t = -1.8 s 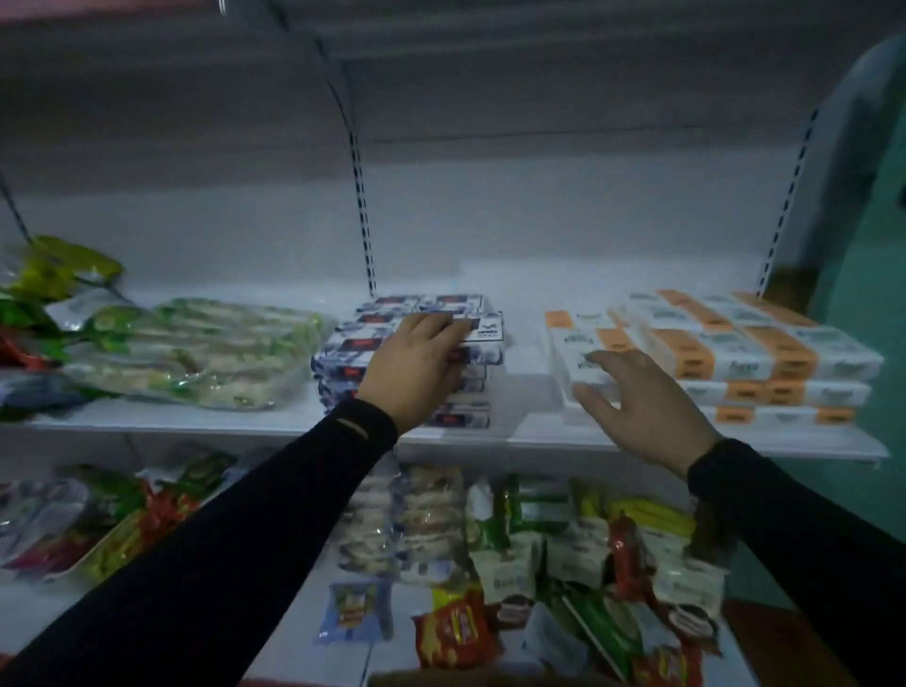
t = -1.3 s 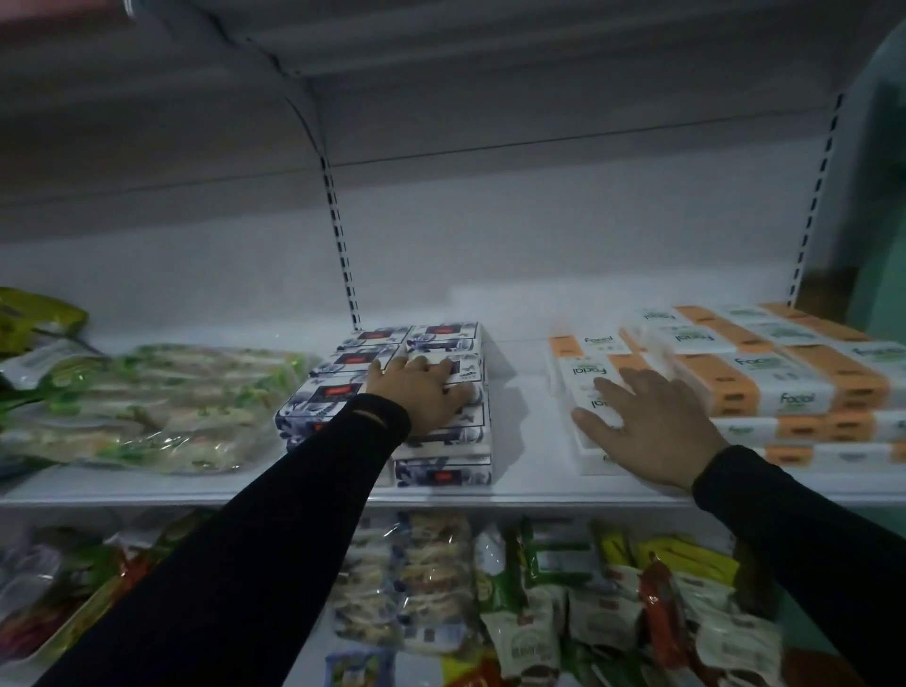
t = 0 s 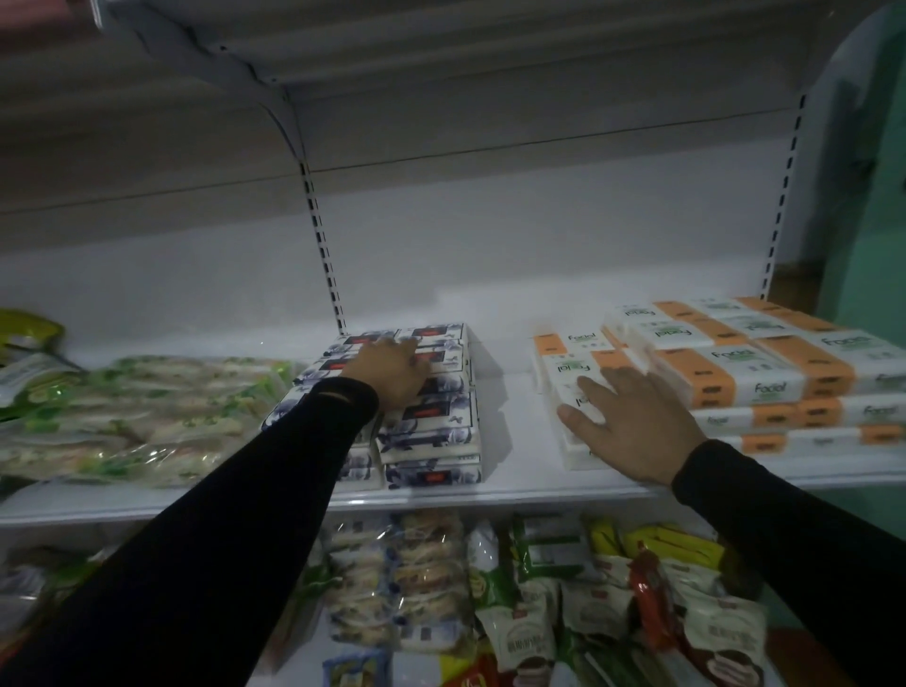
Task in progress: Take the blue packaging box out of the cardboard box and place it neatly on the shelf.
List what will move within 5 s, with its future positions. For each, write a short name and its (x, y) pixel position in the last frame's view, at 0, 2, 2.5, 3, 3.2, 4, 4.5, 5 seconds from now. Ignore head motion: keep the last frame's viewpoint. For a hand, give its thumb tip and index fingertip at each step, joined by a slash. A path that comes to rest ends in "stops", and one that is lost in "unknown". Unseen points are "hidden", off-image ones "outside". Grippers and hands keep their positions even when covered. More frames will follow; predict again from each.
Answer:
blue and white packaging box: hidden hidden outside outside outside (554, 559) (425, 398) (426, 399)
right hand: (561, 405)/(577, 377) outside outside outside outside (559, 547)/(562, 528) (561, 407)/(576, 370) (563, 421)/(576, 387)

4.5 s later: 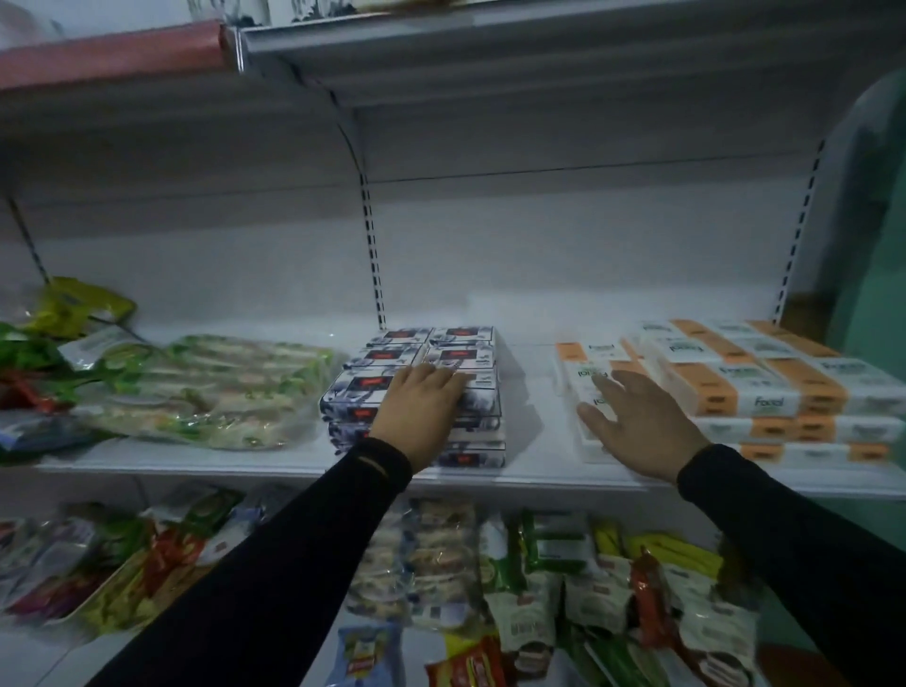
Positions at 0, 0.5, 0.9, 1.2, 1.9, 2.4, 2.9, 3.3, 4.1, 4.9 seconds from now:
blue and white packaging box: outside outside outside outside outside outside outside (505, 478) (405, 324) (411, 320)
left hand: (454, 404)/(466, 376) (468, 417)/(464, 375) (469, 458)/(455, 411) (455, 666)/(439, 602) outside outside outside (465, 516)/(488, 461) (402, 341)/(406, 317) (418, 314)/(404, 305)
right hand: (582, 405)/(596, 375) (582, 418)/(595, 390) (574, 461)/(580, 425) (558, 648)/(563, 591) outside outside outside (544, 466)/(530, 473) (561, 387)/(579, 369) (554, 381)/(570, 361)

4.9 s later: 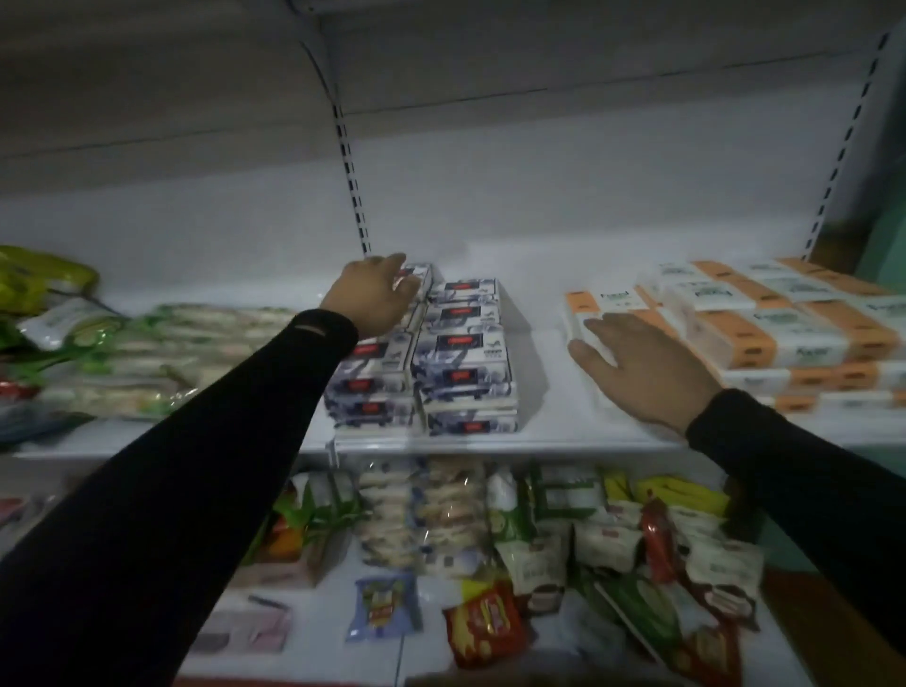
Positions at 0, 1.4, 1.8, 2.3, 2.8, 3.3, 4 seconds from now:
blue and white packaging box: hidden outside outside outside (538, 642) (408, 341) (386, 302)
left hand: (413, 272)/(396, 260) outside outside outside (535, 653)/(510, 536) (396, 354)/(391, 303) (404, 312)/(389, 294)
right hand: (573, 342)/(587, 317) outside outside outside (552, 525)/(538, 525) (588, 325)/(583, 349) (587, 358)/(599, 339)

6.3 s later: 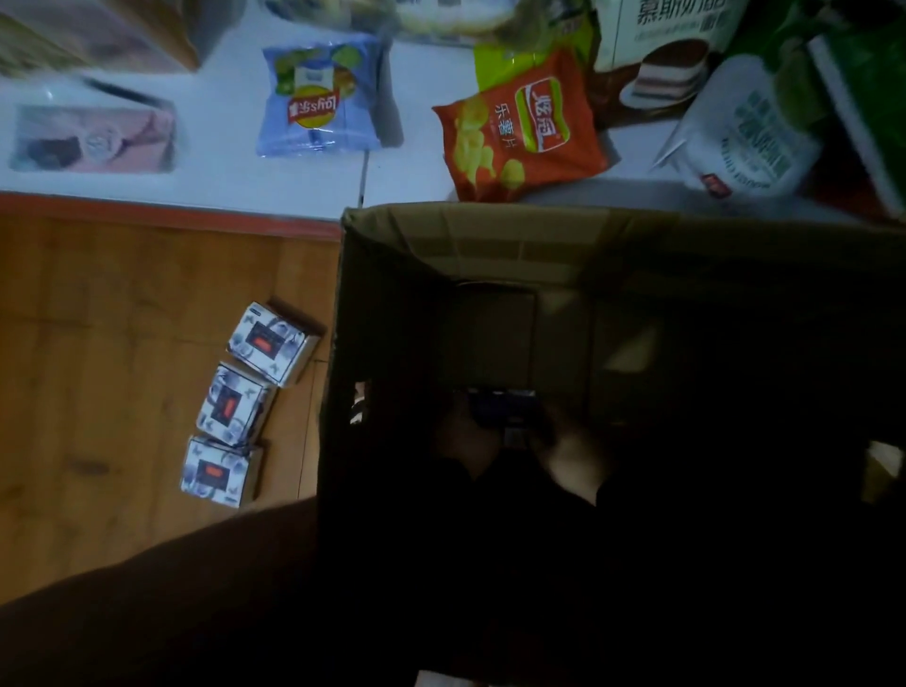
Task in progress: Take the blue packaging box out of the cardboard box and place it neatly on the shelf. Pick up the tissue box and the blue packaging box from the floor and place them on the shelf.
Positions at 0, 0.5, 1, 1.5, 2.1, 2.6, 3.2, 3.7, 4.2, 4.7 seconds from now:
blue and white packaging box: (505, 416) (527, 412) (765, 370) hidden hidden hidden hidden hidden hidden hidden
blue and white packaging box: (270, 343) (270, 343) (270, 343) (270, 343) (270, 343) (270, 343) (270, 343) (270, 343) (263, 343) (236, 308)
left hand: (499, 422)/(476, 401) (503, 415)/(495, 393) (622, 463)/(697, 327) unknown
right hand: (531, 430)/(538, 401) (545, 400)/(552, 395) (889, 367)/(847, 303) unknown

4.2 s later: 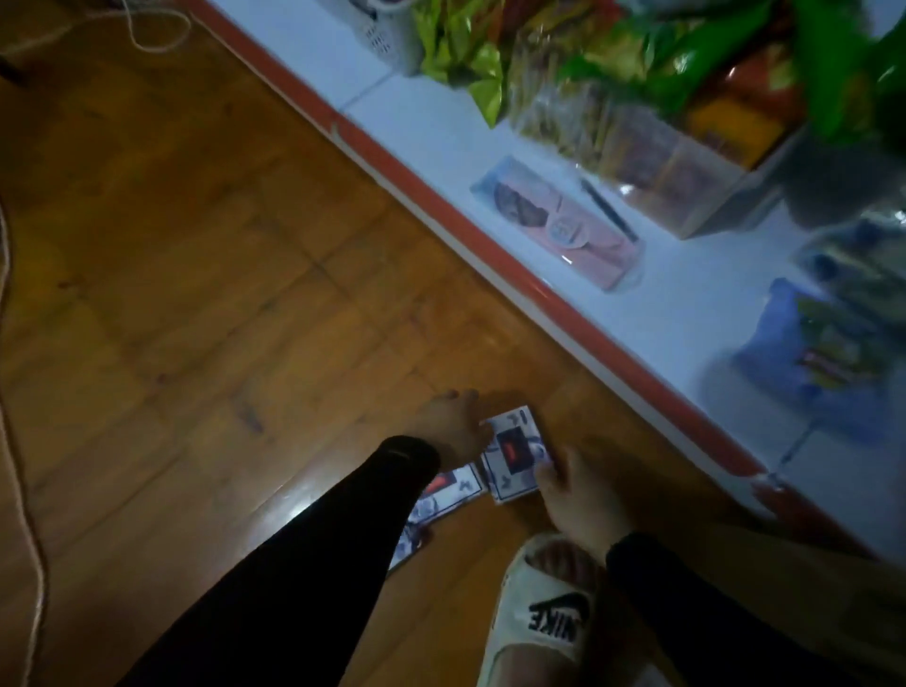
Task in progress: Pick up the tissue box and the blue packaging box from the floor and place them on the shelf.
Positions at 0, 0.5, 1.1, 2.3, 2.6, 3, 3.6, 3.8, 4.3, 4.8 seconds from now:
blue and white packaging box: (514, 452) (529, 413) hidden hidden hidden hidden hidden hidden hidden hidden
left hand: (492, 418)/(472, 388) (503, 403)/(484, 386) unknown
right hand: (537, 458)/(547, 449) (552, 419)/(564, 401) unknown

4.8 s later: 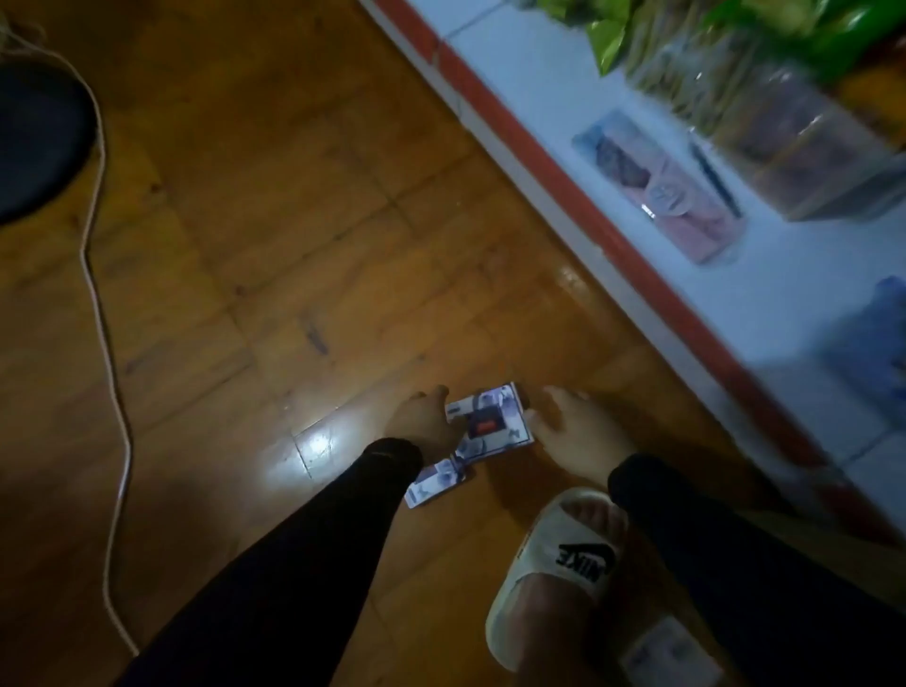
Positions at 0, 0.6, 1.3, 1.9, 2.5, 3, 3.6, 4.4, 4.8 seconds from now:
blue and white packaging box: (488, 422) (555, 371) hidden hidden hidden hidden hidden hidden hidden
blue and white packaging box: (433, 482) (433, 482) (433, 482) (433, 482) (433, 482) (433, 482) (433, 482) (416, 457) (458, 424)
left hand: (463, 410)/(442, 385) (541, 403)/(536, 352) unknown
right hand: (529, 407)/(538, 389) (579, 363)/(586, 349) unknown

